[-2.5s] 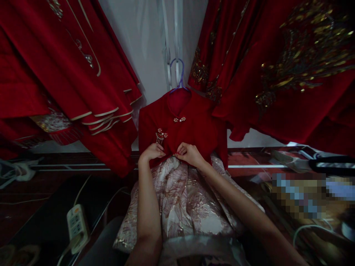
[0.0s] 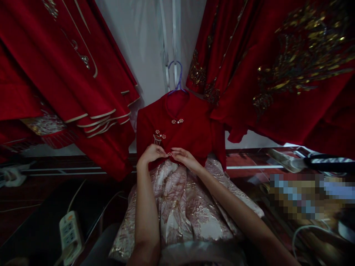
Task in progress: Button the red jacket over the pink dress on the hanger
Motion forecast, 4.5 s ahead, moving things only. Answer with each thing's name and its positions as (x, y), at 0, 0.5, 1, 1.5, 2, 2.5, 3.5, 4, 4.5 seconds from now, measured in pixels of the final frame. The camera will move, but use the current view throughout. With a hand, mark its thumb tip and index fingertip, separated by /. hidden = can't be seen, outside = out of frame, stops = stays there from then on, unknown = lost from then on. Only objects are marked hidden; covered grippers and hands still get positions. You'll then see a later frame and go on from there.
red jacket with flower buttons: (180, 131) (182, 131) (181, 130) (180, 131) (185, 131) (185, 132) (186, 132) (183, 111) (191, 124)
pink brocade dress: (179, 201) (179, 201) (179, 201) (179, 201) (179, 201) (179, 201) (179, 201) (179, 201) (186, 184)
left hand: (169, 157)/(166, 155) (172, 159)/(172, 157) (160, 137)/(162, 136) (162, 135)/(162, 136) (180, 124)/(180, 119) (182, 122)/(184, 121) (163, 121)/(160, 105) (134, 110)/(136, 105) (151, 132)/(153, 133)
right hand: (173, 157)/(172, 150) (172, 163)/(174, 151) (176, 157)/(177, 152) (175, 159)/(175, 153) (187, 154)/(191, 154) (193, 169)/(191, 158) (172, 114)/(184, 106) (207, 103)/(213, 107) (218, 100)/(218, 110)

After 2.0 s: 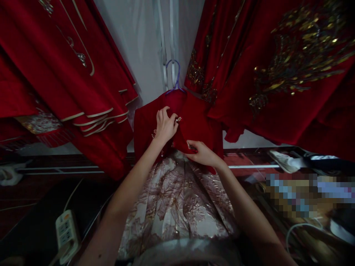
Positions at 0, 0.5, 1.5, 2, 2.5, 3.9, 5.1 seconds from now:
red jacket with flower buttons: (181, 130) (181, 131) (182, 131) (179, 110) (188, 123) (224, 161) (224, 161)
pink brocade dress: (176, 198) (176, 198) (176, 198) (176, 198) (181, 183) stops
left hand: (177, 123)/(177, 118) (179, 122)/(180, 120) (160, 121)/(157, 104) (131, 108)/(133, 104) (149, 131)/(150, 133) (182, 128)/(182, 131) (178, 136)/(178, 138)
right hand: (183, 153)/(187, 153) (188, 168)/(187, 158) (169, 113)/(181, 105) (204, 103)/(210, 106) (214, 100)/(215, 110) (202, 127)/(200, 129) (233, 115)/(230, 116)

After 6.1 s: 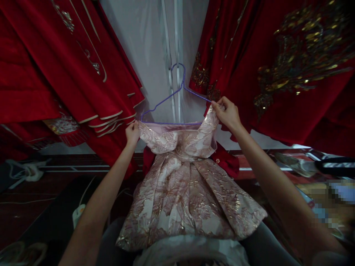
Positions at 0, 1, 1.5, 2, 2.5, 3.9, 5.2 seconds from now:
red jacket with flower buttons: (225, 161) (166, 158) (146, 157) (146, 154) (145, 155) (144, 150) (165, 123)
pink brocade dress: (186, 182) (187, 180) (186, 181) (186, 181) (187, 181) (188, 183) (186, 200)
right hand: (213, 103)/(217, 107) (214, 102)/(219, 107) (214, 102)/(219, 107) (214, 102)/(219, 107) (214, 102)/(219, 107) (214, 103)/(221, 106) (193, 114)/(194, 108)

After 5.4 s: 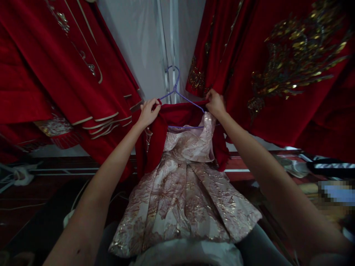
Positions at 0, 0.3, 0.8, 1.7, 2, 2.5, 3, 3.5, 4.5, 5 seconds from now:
red jacket with flower buttons: (172, 118) (176, 117) (180, 118) (182, 135) (181, 135) (181, 136) (181, 136) (181, 135) stops
left hand: (160, 106)/(161, 108) (164, 111)/(163, 110) (161, 118)/(159, 116) (172, 121)/(173, 117) (170, 128)/(168, 125) (173, 130)/(169, 127) (176, 131)/(172, 128) (174, 130)/(173, 127) (175, 129)/(175, 128) (172, 145)/(171, 142)
right hand: (208, 104)/(207, 100) (227, 109)/(226, 104) (205, 110)/(208, 109) (179, 128)/(179, 124) (178, 131)/(177, 126) (177, 127)/(176, 124) (175, 128)/(177, 125) (176, 128)/(175, 122) (179, 143)/(182, 125) (184, 145)/(182, 140)

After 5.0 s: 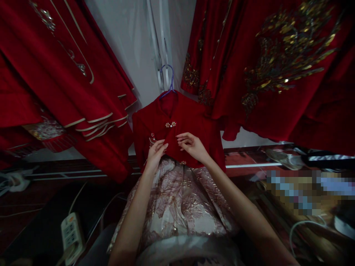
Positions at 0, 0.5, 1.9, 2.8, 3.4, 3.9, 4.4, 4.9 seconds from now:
left hand: (168, 144)/(166, 141) (168, 136)/(167, 135) (156, 135)/(155, 133) (160, 139)/(158, 135) (158, 139)/(158, 136) (157, 139)/(156, 137) (156, 139)/(156, 137) (151, 141)/(153, 138)
right hand: (179, 143)/(177, 138) (164, 144)/(168, 136) (163, 137)/(161, 133) (162, 138)/(162, 133) (161, 137)/(161, 133) (160, 138)/(160, 134) (160, 138)/(159, 134) (166, 138)/(163, 135)

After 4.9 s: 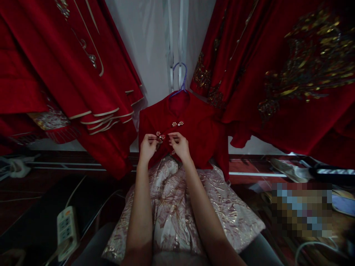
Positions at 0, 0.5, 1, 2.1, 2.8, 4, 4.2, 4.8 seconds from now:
left hand: (156, 140)/(158, 138) (156, 149)/(158, 147) (157, 154)/(158, 149) (164, 156)/(163, 154) (166, 152)/(164, 155) (164, 155)/(164, 153) (166, 155)/(164, 153) (167, 154)/(163, 154)
right hand: (172, 139)/(168, 136) (172, 156)/(173, 152) (173, 158)/(174, 155) (164, 153)/(166, 151) (166, 153)/(167, 151) (173, 149)/(172, 148) (171, 151)/(170, 150) (167, 154)/(169, 152)

